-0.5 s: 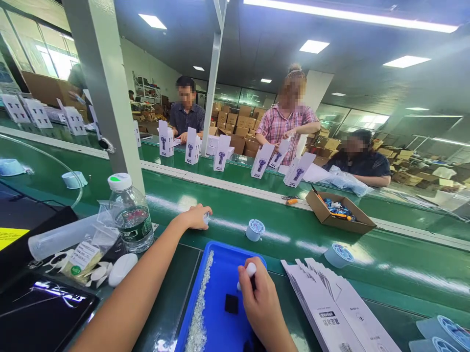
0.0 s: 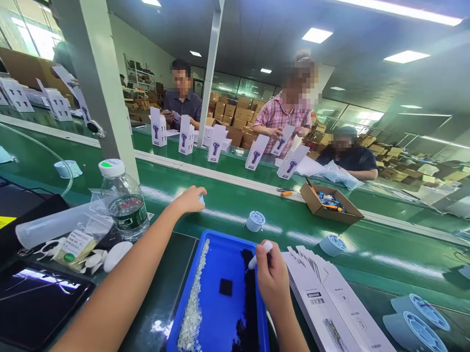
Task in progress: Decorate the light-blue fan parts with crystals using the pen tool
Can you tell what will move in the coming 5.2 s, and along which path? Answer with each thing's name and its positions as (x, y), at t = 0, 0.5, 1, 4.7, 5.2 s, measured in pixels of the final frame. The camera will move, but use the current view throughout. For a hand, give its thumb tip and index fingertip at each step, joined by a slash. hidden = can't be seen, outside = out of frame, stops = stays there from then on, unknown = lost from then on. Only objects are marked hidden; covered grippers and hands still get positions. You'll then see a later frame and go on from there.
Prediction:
white pen tool: (260, 254) (258, 254) (253, 257) (247, 224) (260, 235)
light-blue round fan part: (201, 199) (208, 183) (213, 185) hidden (276, 185)
left hand: (201, 207)/(205, 195) (209, 178)/(193, 166) (214, 168)/(202, 165) unknown
right hand: (261, 246)/(261, 259) (259, 246)/(258, 259) (249, 251)/(250, 261) outside (300, 250)/(295, 239)

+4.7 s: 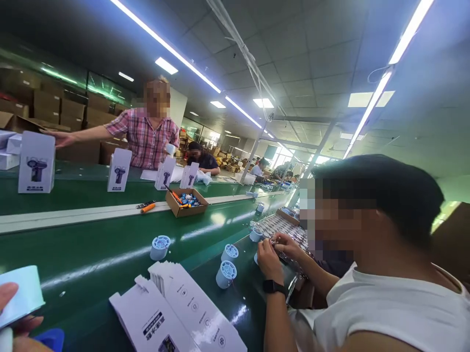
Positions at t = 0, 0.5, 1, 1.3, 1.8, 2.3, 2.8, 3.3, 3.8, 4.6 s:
white pen tool: (6, 340) outside outside outside outside outside outside outside outside outside
right hand: (279, 236)/(271, 244) (91, 329)/(89, 313) outside outside outside outside outside outside outside outside

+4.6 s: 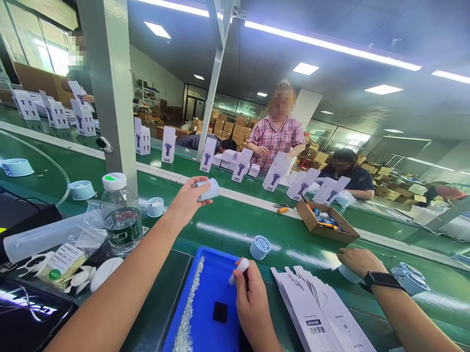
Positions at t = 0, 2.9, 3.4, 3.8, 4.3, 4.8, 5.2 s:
white pen tool: (239, 271) (247, 268) (248, 266) (248, 264) (248, 262) (255, 264) (240, 275)
light-blue round fan part: (208, 190) hidden (346, 223) (342, 221) (243, 223) (238, 236) (238, 236)
right hand: (238, 269)/(233, 273) (407, 281)/(383, 267) unknown

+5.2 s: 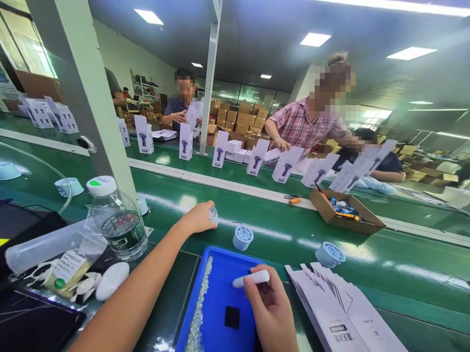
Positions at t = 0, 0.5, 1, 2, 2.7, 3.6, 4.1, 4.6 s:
white pen tool: (251, 280) (233, 282) (236, 280) (251, 278) (263, 271) (267, 283) hidden hidden
light-blue round fan part: (212, 215) (201, 216) (190, 218) (185, 220) (193, 214) hidden hidden hidden
left hand: (215, 227)/(215, 211) (218, 222)/(218, 205) (220, 219)/(219, 202) (222, 218)/(220, 202) (225, 219)/(222, 203) (240, 239)/(237, 206) unknown
right hand: (249, 277)/(250, 273) (237, 279)/(231, 274) (238, 277)/(234, 276) (252, 274)/(248, 269) (264, 267)/(260, 266) (276, 276)/(273, 273) unknown

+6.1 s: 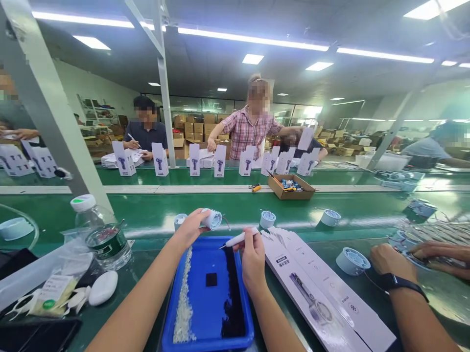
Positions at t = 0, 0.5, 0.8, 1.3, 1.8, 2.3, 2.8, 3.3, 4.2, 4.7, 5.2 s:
white pen tool: (240, 238) (242, 232) (242, 232) (242, 233) (243, 226) (247, 224) (252, 223) (256, 222) (223, 239) (230, 234) (239, 231)
light-blue round fan part: (211, 220) (214, 223) (215, 223) (216, 224) (219, 218) hidden hidden hidden (215, 219) (224, 212) (203, 207)
left hand: (212, 211)/(211, 214) (217, 213)/(213, 217) (218, 213)/(214, 218) (219, 213)/(213, 219) (224, 212)/(219, 214) unknown

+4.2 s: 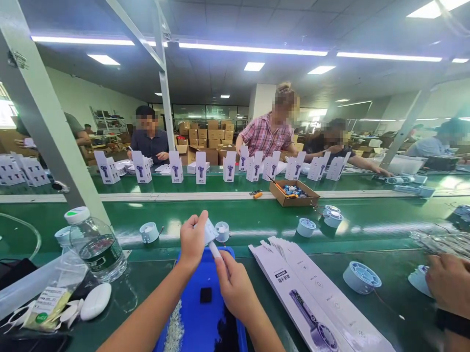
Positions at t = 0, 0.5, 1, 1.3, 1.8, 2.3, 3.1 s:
white pen tool: (216, 253) (224, 248) (234, 244) (232, 247) (218, 262) (216, 258) (226, 257)
light-blue round fan part: (208, 232) (217, 224) (198, 218) (196, 221) (194, 226) stops
light-blue round fan part: (221, 232) (221, 232) (221, 232) (221, 232) (213, 207) (126, 207) (125, 221)
left hand: (206, 212)/(197, 231) (223, 218)/(218, 221) (204, 228)/(196, 210) (211, 238)/(210, 224) (234, 220)/(231, 219) (193, 204)/(187, 208) (181, 199)/(175, 204)
right hand: (215, 259)/(208, 264) (224, 254)/(213, 260) (238, 245)/(226, 248) (230, 248)/(232, 249) (214, 257)/(216, 264) (212, 259)/(215, 261) (223, 254)/(225, 258)

